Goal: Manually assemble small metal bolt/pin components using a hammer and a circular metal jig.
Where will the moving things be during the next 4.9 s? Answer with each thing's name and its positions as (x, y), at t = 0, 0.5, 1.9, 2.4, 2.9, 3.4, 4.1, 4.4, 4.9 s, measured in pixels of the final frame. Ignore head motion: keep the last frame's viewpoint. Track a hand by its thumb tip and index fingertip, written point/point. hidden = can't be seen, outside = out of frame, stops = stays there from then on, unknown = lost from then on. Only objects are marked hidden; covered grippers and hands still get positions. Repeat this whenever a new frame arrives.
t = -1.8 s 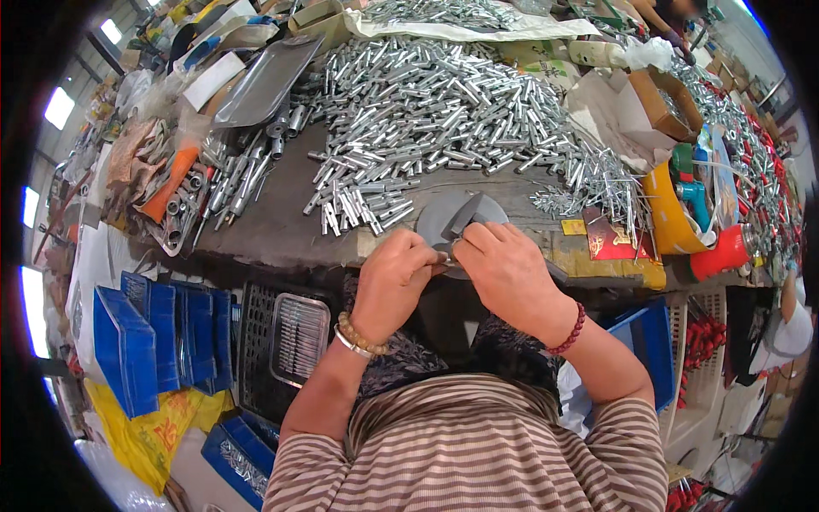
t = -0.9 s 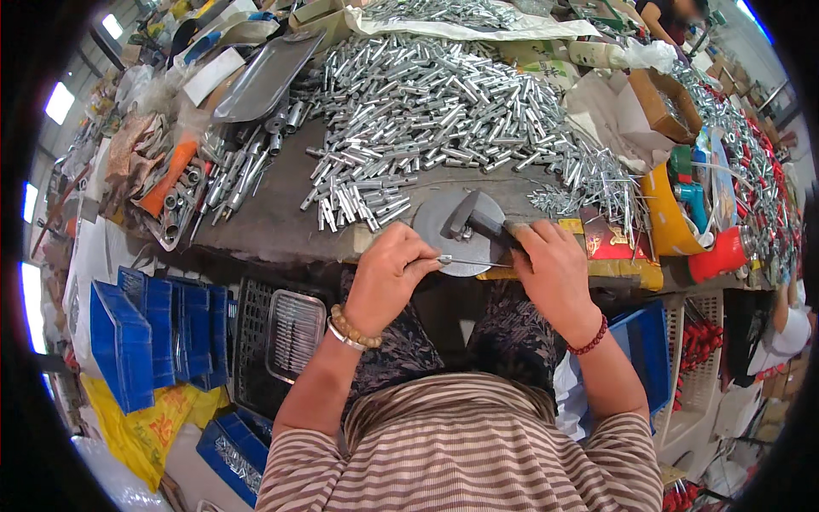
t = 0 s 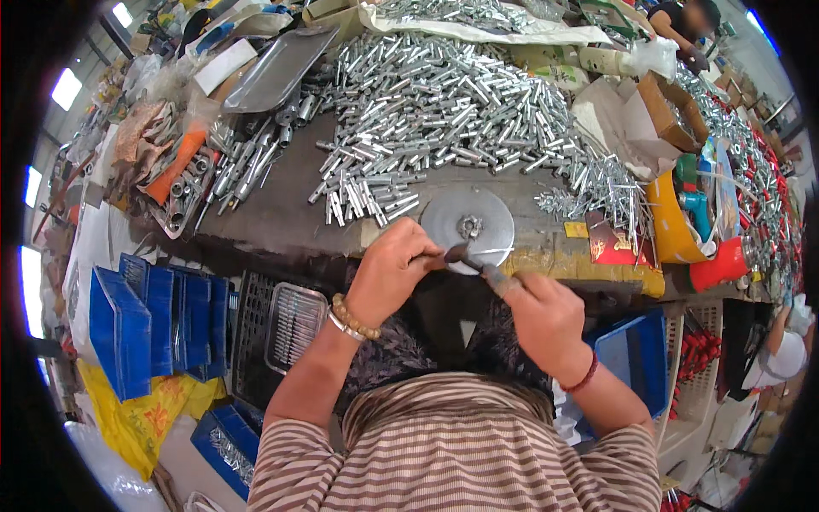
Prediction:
small dark hammer: (490, 273) (489, 212) stops
thin metal rod: (491, 252) (475, 268) hidden hidden hidden hidden hidden hidden hidden
left hand: (436, 262)/(435, 252) (439, 268)/(439, 255) (306, 322)/(296, 321) (302, 316)/(290, 315) stops
right hand: (518, 295)/(495, 273) (497, 276)/(499, 267) (503, 263)/(500, 244) (507, 265)/(501, 242) stops

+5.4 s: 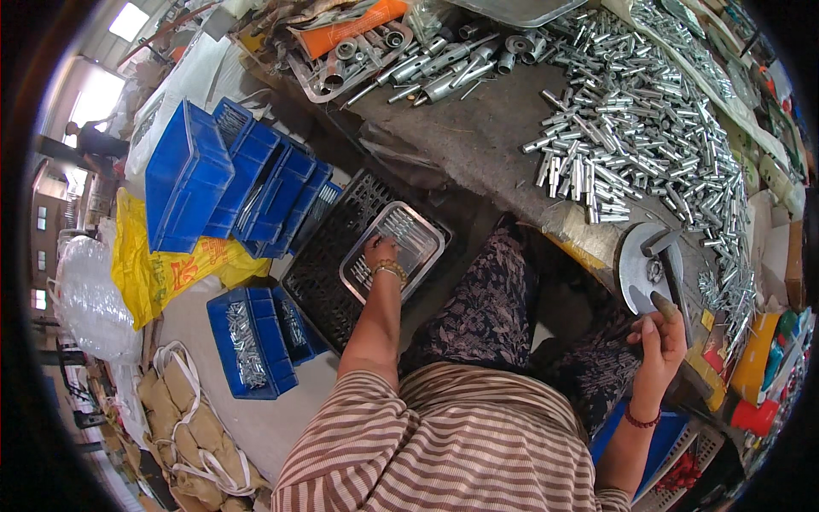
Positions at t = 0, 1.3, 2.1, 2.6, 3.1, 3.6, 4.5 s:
left hand: (390, 235)/(381, 232) (388, 236)/(377, 233) (391, 236)/(380, 233) (391, 240)/(382, 235) (401, 236)/(382, 225) (398, 238)/(381, 229) (542, 196)/(535, 177)

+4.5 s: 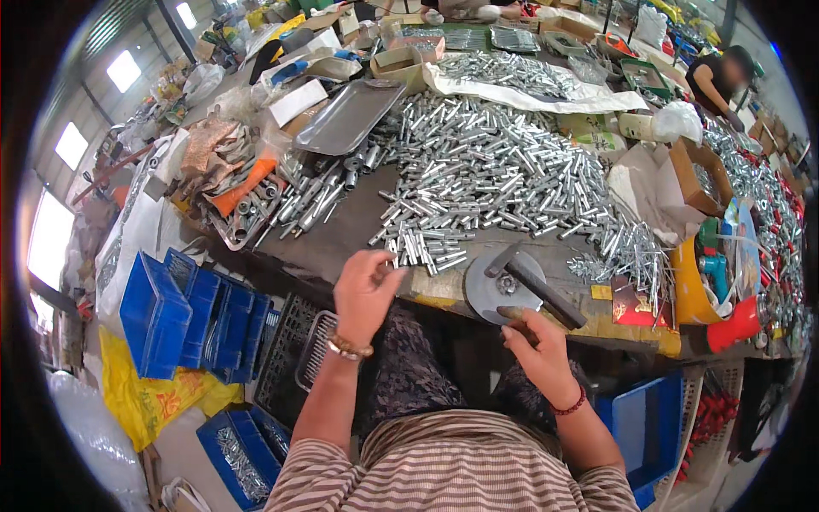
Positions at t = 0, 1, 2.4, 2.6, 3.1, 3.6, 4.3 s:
silver metal sleeve: (394, 260) (501, 296) (493, 300) (490, 302) (487, 306) (484, 302) (470, 286)
left hand: (402, 268)/(392, 256) (493, 304)/(497, 293) (481, 304)/(484, 294) (478, 305)/(484, 296) (479, 309)/(483, 298) (475, 309)/(478, 300) (464, 302)/(471, 295)
right hand: (509, 332)/(512, 324) (626, 282)/(623, 278) (531, 316)/(529, 309) (529, 316)/(525, 309) (553, 301)/(555, 296) (586, 288)/(591, 289) (494, 300)/(495, 279)

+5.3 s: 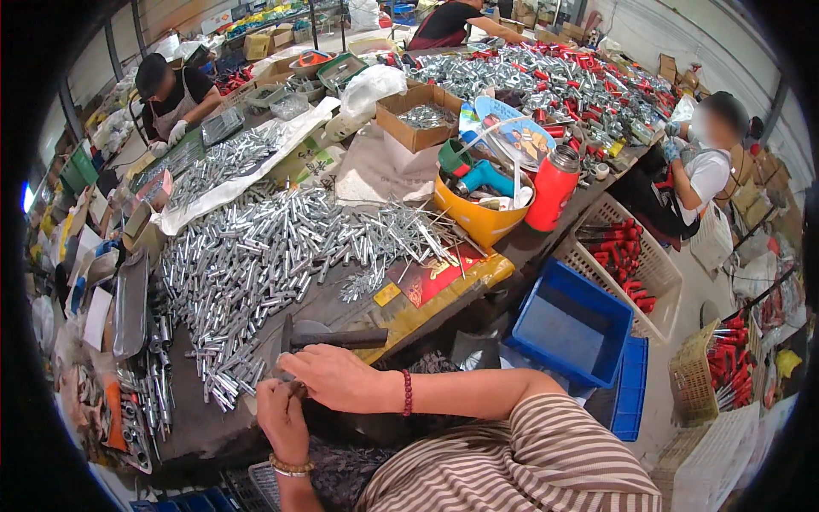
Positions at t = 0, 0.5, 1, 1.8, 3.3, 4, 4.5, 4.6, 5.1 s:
silver metal sleeve: (287, 380) (299, 381) (312, 381) (301, 383) (273, 451) hidden hidden hidden hidden
thin metal rod: hidden hidden (335, 367) hidden (303, 461) hidden hidden hidden hidden
left hand: (292, 397)/(294, 389) (296, 394)/(293, 388) (305, 390)/(300, 379) (298, 392)/(296, 385) (286, 456)/(265, 454) (288, 491)/(283, 491) (243, 483)/(250, 483) (224, 472)/(230, 472) (240, 398)/(216, 378)
right hand: (304, 383)/(290, 367) (314, 390)/(302, 380) (358, 359)/(335, 344) (342, 377)/(338, 368) (357, 361)/(347, 351) (364, 348)/(355, 340) (361, 354)/(352, 347) (357, 361)/(347, 353) (365, 388)/(356, 380)

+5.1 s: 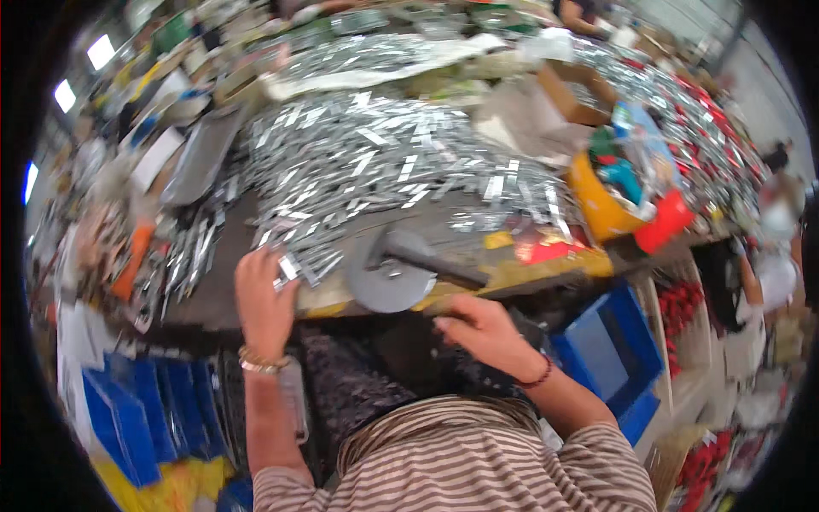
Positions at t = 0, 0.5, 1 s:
silver metal sleeve: hidden (270, 267) (353, 285)
left hand: (294, 282)/(279, 253) (287, 279)/(273, 258) (357, 295)/(340, 275)
right hand: (441, 324)/(434, 312) (512, 240)/(511, 231) (447, 247)/(452, 231)

